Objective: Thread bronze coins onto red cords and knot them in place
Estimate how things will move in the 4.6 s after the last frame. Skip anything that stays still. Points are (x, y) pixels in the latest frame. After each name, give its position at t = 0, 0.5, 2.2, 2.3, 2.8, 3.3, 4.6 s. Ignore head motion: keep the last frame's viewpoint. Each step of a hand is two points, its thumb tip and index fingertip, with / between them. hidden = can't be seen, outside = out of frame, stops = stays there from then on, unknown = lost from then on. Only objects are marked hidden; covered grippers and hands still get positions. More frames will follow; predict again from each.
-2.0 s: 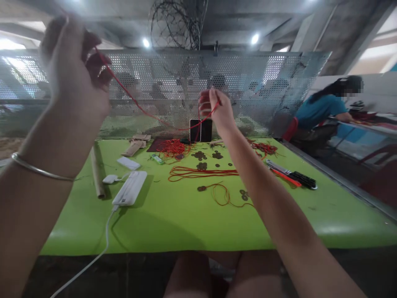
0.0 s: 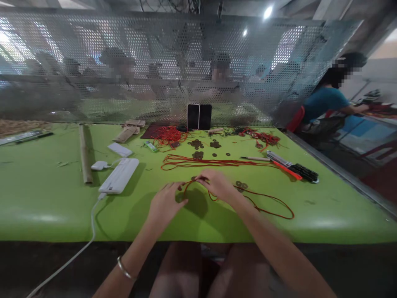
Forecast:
red cord: (254, 194) (251, 193) (230, 152) (222, 158) (214, 159) (210, 157) hidden
left hand: (186, 195)/(185, 186) (179, 196)/(181, 196) (185, 159)/(182, 163) (181, 160)/(179, 164) (179, 160)/(179, 161) (172, 156)/(172, 156) (165, 157)/(165, 152)
right hand: (198, 182)/(196, 182) (195, 187)/(192, 187) (286, 142)/(285, 144) (268, 155)/(267, 157) (254, 166)/(256, 166) (253, 158)/(254, 157) (258, 160)/(254, 159)

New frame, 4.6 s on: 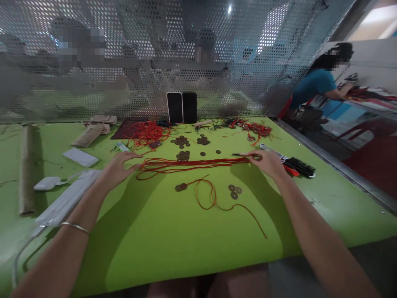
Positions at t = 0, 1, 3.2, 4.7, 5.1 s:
left hand: (141, 163)/(142, 156) (145, 138)/(143, 135) (128, 122)/(124, 117) unknown
right hand: (251, 157)/(247, 156) (277, 146)/(274, 145) (260, 153)/(257, 153) (256, 156)/(253, 155) (256, 156)/(253, 155)

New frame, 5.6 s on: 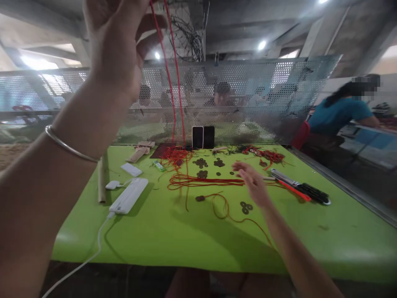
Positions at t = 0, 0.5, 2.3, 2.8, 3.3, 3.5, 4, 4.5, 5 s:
red cord: (176, 99) (182, 133) (201, 168) (196, 170) (206, 171) (209, 172) (212, 173) (212, 176) hidden
left hand: outside (155, 90)/(152, 86) (163, 168)/(168, 165) (159, 162)/(158, 163) (166, 169)/(171, 170) (172, 171)/(174, 174) (177, 172)/(178, 174) (176, 173)/(177, 174) (174, 176)/(178, 176)
right hand: (241, 171)/(235, 165) (222, 186)/(210, 190) (242, 172)/(239, 175) (240, 175)/(237, 178) (249, 171)/(248, 173) (251, 170)/(249, 172) (255, 173)/(254, 174) (259, 176)/(256, 176) (259, 177)/(257, 178)

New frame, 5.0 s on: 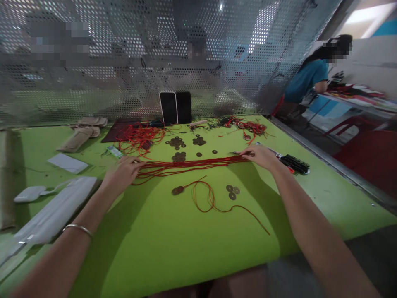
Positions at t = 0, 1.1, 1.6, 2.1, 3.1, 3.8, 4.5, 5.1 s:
left hand: (138, 167)/(146, 166) (153, 169)/(155, 167) (155, 173)/(156, 170) (159, 174)/(160, 176) (149, 164)/(150, 164) (153, 175)/(157, 167) (138, 172)/(139, 174) (136, 174)/(140, 174)
right hand: (243, 155)/(240, 155) (238, 158)/(235, 156) (230, 158)/(227, 158) (211, 167)/(208, 167) (227, 156)/(223, 157) (226, 161)/(222, 162) stops

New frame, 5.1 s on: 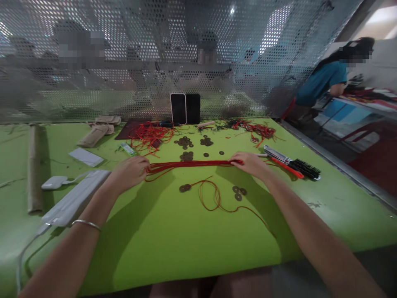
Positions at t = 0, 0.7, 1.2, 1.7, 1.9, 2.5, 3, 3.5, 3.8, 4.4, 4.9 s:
left hand: (147, 169)/(150, 170) (147, 168)/(150, 170) (147, 169)/(148, 171) (148, 166)/(149, 166) (147, 163)/(148, 163) (150, 176)/(148, 175) (147, 171)/(144, 173) (149, 167)/(147, 169) (147, 167)/(146, 168) (147, 144)/(150, 141) (138, 125)/(137, 124)
right hand: (233, 162)/(229, 162) (233, 162)/(229, 163) (233, 162)/(229, 163) (233, 162)/(229, 163) (233, 162)/(229, 163) (233, 162)/(229, 163) (234, 162)/(229, 163) (232, 161)/(227, 156) (177, 165)/(176, 165) (151, 204)/(149, 204) (159, 207)/(158, 207)

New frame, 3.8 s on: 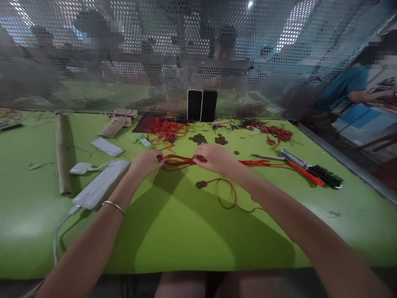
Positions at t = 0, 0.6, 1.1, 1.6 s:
red cord: hidden hidden (159, 123) (126, 91)
left hand: (164, 160)/(162, 161) (163, 137)/(166, 135) (156, 118)/(155, 118) (98, 50)/(90, 47)
right hand: (195, 160)/(194, 160) (171, 196)/(168, 195) (177, 199)/(175, 199) (179, 194)/(177, 196)

